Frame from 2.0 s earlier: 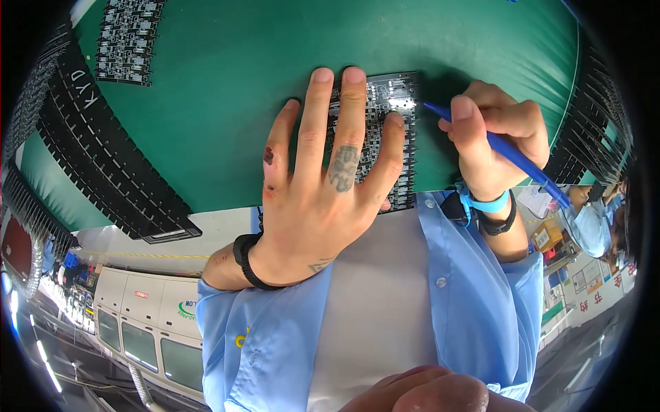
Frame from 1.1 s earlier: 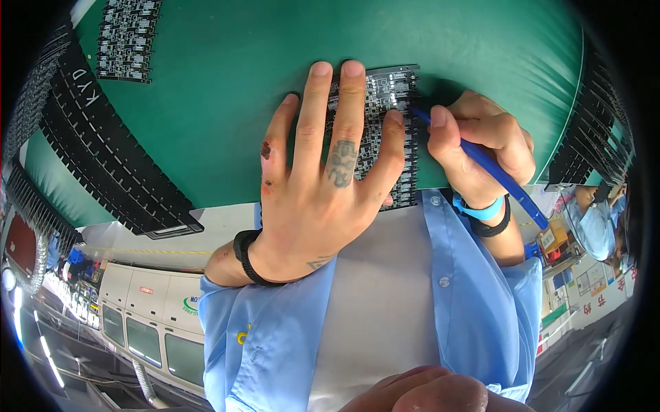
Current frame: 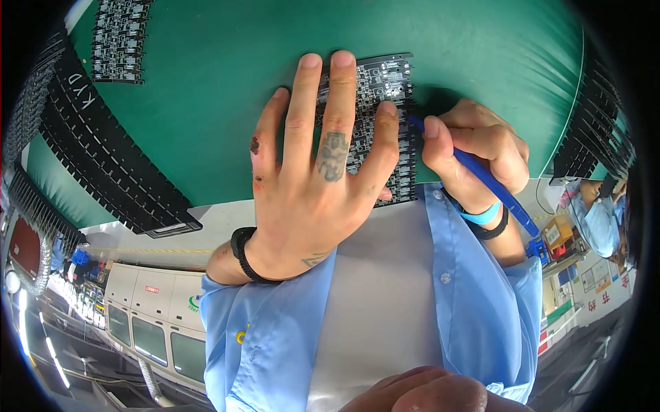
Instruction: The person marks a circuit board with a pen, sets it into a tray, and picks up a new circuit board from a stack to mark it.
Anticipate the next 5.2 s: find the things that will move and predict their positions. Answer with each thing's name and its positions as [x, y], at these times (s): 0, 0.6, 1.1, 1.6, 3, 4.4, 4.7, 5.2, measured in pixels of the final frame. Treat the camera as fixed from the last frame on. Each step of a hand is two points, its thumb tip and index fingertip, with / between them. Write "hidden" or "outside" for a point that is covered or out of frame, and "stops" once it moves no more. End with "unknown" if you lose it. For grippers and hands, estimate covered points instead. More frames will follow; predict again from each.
blue pen: [480, 171] [478, 186] [480, 188] [474, 199] [483, 202] [479, 189] [480, 184] [476, 183]
black circuit board panel: [367, 126] [364, 124] [364, 124] [362, 124] [360, 125] [360, 89] stops
left hand: [396, 182]/[381, 104] [397, 181]/[379, 103] [397, 183]/[381, 103] [400, 184]/[381, 99] [385, 205]/[388, 101] [388, 187]/[387, 132] stops
right hand: [421, 118]/[455, 137] [421, 135]/[449, 152] [427, 140]/[457, 158] [423, 148]/[450, 167] [445, 166]/[469, 179] [426, 140]/[459, 156] [428, 132]/[460, 153] [421, 133]/[451, 151]

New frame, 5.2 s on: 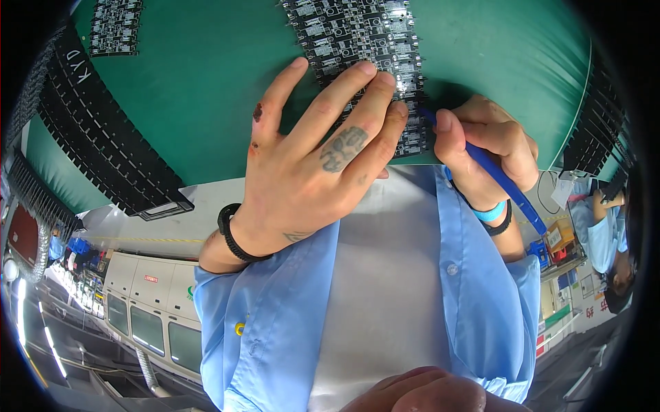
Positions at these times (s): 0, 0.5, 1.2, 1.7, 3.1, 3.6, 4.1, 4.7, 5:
blue pen: [488, 165] [492, 179] [483, 182] [485, 196] [485, 196] [482, 197] [493, 193] [474, 130] [484, 130]
black circuit board panel: [363, 62] [363, 62] [363, 61] [360, 59] [362, 58] [363, 57] [354, 47] [358, 65] [345, 25]
left hand: [398, 170]/[394, 111] [397, 168]/[393, 109] [392, 167]/[393, 109] [388, 166]/[391, 107] [383, 161]/[398, 99] [386, 161]/[397, 99] [380, 159]/[389, 92] [312, 110]/[424, 24] [315, 82]/outside
right hand: [429, 110]/[461, 129] [444, 124]/[475, 145] [433, 125]/[462, 145] [441, 145]/[467, 163] [440, 145]/[467, 167] [438, 141]/[461, 165] [448, 141]/[471, 161] [435, 103]/[450, 125] [454, 103]/[462, 118]

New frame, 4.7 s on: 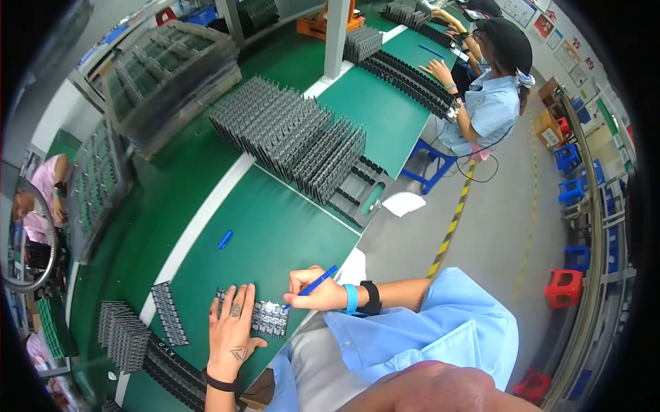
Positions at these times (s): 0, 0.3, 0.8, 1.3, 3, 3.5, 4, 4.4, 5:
blue pen: [312, 285] [311, 281] [290, 277] [287, 271] [277, 280] [278, 277] [286, 283] [287, 283] [292, 285]
black circuit board panel: [255, 314] [244, 305] [249, 311] [255, 313] [271, 315] stops
left hand: [263, 339]/[249, 287] [259, 329]/[221, 287] [291, 333]/[236, 319] [273, 317]/[242, 297] [288, 314]/[273, 300] [278, 314]/[270, 303] [275, 313]/[272, 305] [275, 315]/[272, 306] [291, 315]/[263, 305]
right hand: [283, 300]/[301, 298] [283, 294]/[297, 291] [270, 288]/[279, 284] [267, 277]/[274, 275] [261, 286]/[266, 282] [264, 288]/[272, 279] [266, 294]/[275, 286] [268, 295]/[276, 288] [276, 292]/[283, 286]

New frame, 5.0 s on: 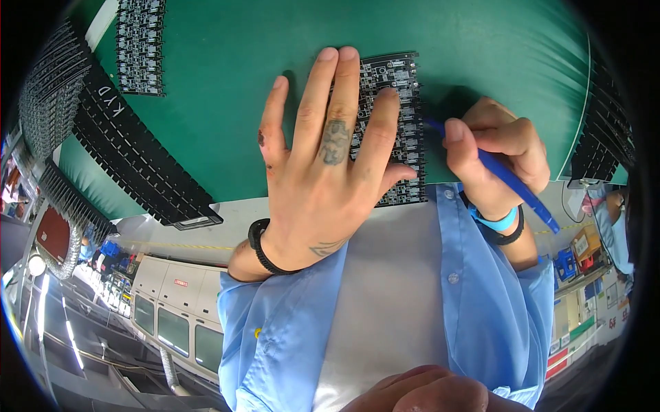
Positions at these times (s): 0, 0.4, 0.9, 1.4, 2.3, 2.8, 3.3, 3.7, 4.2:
blue pen: [498, 169] [486, 166] [495, 166] [483, 181] [478, 197] [481, 198] [476, 208] [475, 208] [500, 202]
left hand: [417, 163]/[385, 98] [416, 152]/[390, 88] [414, 151]/[390, 87] [405, 151]/[389, 99] [388, 152]/[391, 98] [385, 151]/[392, 99] [394, 156]/[396, 95] [391, 166]/[393, 116] [394, 195]/[396, 162]
right hand: [445, 120]/[479, 140] [426, 119]/[460, 136] [434, 120]/[469, 140] [424, 137]/[457, 152] [427, 150]/[453, 167] [434, 155]/[460, 172] [429, 163]/[454, 181] [427, 162]/[454, 180] [458, 165]/[488, 182]

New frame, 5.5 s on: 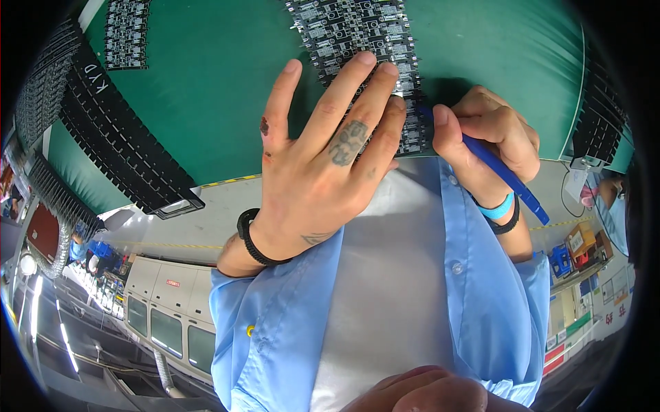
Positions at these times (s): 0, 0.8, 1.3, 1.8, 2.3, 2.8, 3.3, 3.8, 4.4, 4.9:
blue pen: [490, 160] [488, 174] [487, 176] [487, 187] [482, 186] [485, 204] [481, 200] [499, 188] [477, 140] [478, 121]
black circuit board panel: [363, 60] [363, 58] [363, 59] [365, 58] [364, 57] [367, 61] [364, 60] [362, 58] [377, 75] [354, 73]
left hand: [384, 145]/[383, 118] [385, 150]/[385, 115] [384, 151]/[384, 116] [395, 157]/[392, 104] [383, 150]/[385, 112] [382, 152]/[385, 113] unknown
right hand: [428, 107]/[463, 131] [433, 124]/[461, 144] [432, 124]/[460, 144] [437, 138]/[465, 159] [434, 134]/[461, 157] [439, 154]/[466, 174] [435, 153]/[459, 170] [462, 156]/[480, 158] [429, 139]/[450, 123] [431, 116]/[460, 100]

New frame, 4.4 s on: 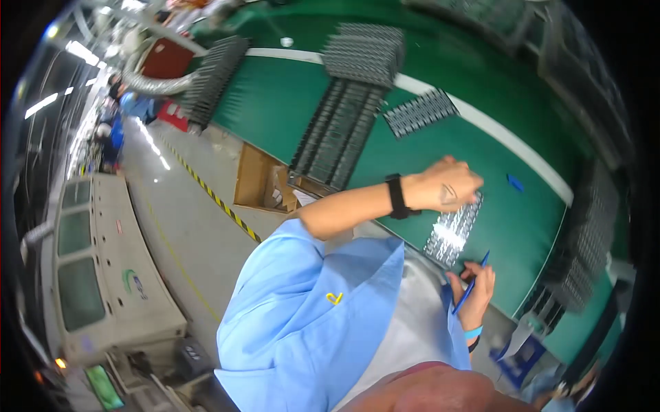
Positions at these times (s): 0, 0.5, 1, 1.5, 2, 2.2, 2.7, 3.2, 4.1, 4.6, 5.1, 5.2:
blue pen: [471, 283] [475, 278] [503, 339] [525, 383] [558, 355] [558, 350] [550, 353] [514, 296] [485, 259] [487, 222] [480, 236] [483, 236]
black circuit board panel: [453, 227] [443, 222] [505, 270] [545, 325] [569, 293] [569, 293] [561, 284] hidden hidden hidden hidden hidden
black circuit board panel: [421, 113] [421, 113] [421, 113] [421, 113] [421, 113] [421, 113] [421, 113] [428, 109] [451, 218] [429, 226] stops
left hand: [468, 202]/[469, 191] [453, 183]/[455, 178] [485, 219]/[490, 213] [521, 303]/[524, 303] [546, 284]/[549, 282] [547, 283]/[548, 281] [543, 271]/[542, 262] [429, 137]/[410, 98] [444, 242]/[463, 214] [432, 247]/[442, 225] [429, 235]/[442, 227] [429, 236]/[441, 227]
right hand: [447, 277]/[465, 267] [454, 268]/[473, 261] [502, 316]/[518, 316] [535, 365]/[543, 364] [568, 335]/[574, 333] [567, 331]/[571, 330] [566, 329]/[570, 332] [509, 271]/[517, 263] [465, 245]/[477, 236] [473, 221]/[474, 208] [459, 217]/[473, 224] [456, 218]/[470, 224]

